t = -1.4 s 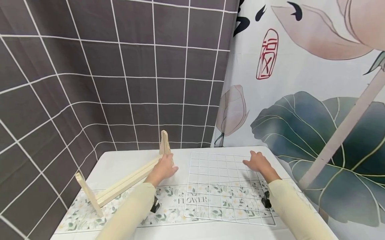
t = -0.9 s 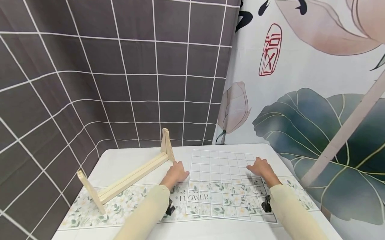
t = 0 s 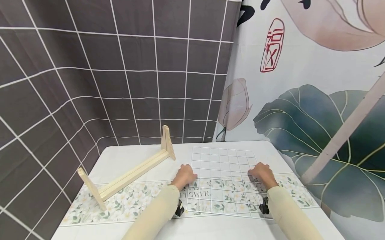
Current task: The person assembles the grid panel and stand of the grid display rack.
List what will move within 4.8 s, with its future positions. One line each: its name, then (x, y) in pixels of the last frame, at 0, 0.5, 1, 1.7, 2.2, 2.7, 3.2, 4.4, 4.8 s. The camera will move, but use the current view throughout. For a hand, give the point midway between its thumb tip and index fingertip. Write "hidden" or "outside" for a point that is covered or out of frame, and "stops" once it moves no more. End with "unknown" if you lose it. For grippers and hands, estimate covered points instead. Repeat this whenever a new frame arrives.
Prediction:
white wire grid panel: (226, 178) (227, 178) (227, 178) (227, 178) (227, 174) (226, 170) (224, 166) (222, 150) (221, 145)
left hand: (195, 174) (198, 178) (198, 176) (200, 177) (198, 173) (196, 168) (193, 164) (190, 148) (188, 145)
right hand: (258, 174) (259, 176) (259, 177) (260, 177) (263, 170) (263, 163) (261, 158) (260, 142) (260, 139)

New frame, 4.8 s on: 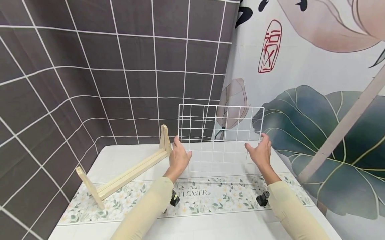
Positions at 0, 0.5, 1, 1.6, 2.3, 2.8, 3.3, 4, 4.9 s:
white wire grid panel: (220, 144) (220, 141) (220, 137) (218, 133) (217, 134) (218, 135) (218, 136) (222, 133) (224, 133)
left hand: (186, 145) (186, 140) (185, 137) (184, 135) (184, 135) (185, 136) (185, 137) (167, 137) (100, 151)
right hand: (258, 139) (260, 134) (261, 132) (235, 136) (223, 136) (224, 135) (224, 136) (227, 135) (228, 135)

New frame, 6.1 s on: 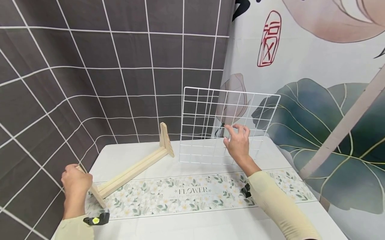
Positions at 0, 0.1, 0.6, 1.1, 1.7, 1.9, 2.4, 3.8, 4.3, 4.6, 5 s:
white wire grid panel: (224, 130) (224, 130) (223, 130) (223, 130) (221, 130) (221, 130) (221, 131) (220, 132) (221, 130) (220, 125) (218, 111)
wooden rack stand: (134, 171) (134, 171) (138, 168) (146, 165) (154, 163) (158, 162) (169, 161) (193, 161) (196, 160) stops
left hand: (81, 173) (81, 172) (86, 166) (98, 160) (109, 152) (114, 150) (127, 144) (155, 138) (160, 138) stops
right hand: (229, 132) (229, 132) (228, 132) (227, 132) (225, 132) (225, 132) (225, 133) (225, 133) (224, 132) (224, 127) (222, 113)

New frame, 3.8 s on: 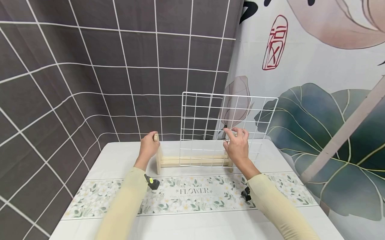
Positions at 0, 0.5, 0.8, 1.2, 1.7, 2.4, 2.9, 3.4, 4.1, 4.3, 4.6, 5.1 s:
white wire grid panel: (224, 133) (224, 132) (224, 126) (223, 112) (215, 99) (208, 94) stops
right hand: (228, 135) (228, 133) (228, 128) (226, 114) (220, 102) (213, 97) (211, 97) stops

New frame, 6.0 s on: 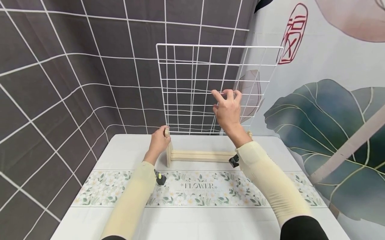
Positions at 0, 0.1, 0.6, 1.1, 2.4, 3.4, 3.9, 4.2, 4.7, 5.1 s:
white wire grid panel: (214, 93) (213, 93) (213, 94) (213, 92) (213, 99) (213, 106) stops
left hand: (170, 132) (170, 132) (170, 132) (170, 132) (170, 132) (170, 132) (170, 122) (172, 106) (175, 98) (175, 97)
right hand: (218, 96) (217, 97) (218, 97) (218, 95) (217, 100) (216, 108) stops

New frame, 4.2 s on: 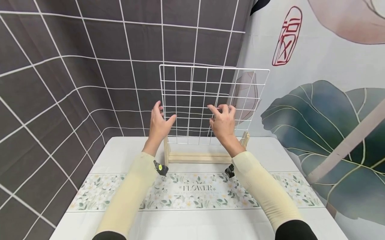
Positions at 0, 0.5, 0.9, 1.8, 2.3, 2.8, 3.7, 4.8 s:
white wire grid panel: (209, 109) (210, 110) (210, 110) (208, 109) (208, 110) (210, 111) (210, 115) (207, 127)
left hand: (169, 108) (172, 100) (172, 99) (170, 94) (171, 94) (172, 95) (174, 99) (174, 112)
right hand: (213, 111) (213, 111) (213, 111) (225, 107) (259, 93) (259, 93) (257, 98) (250, 111)

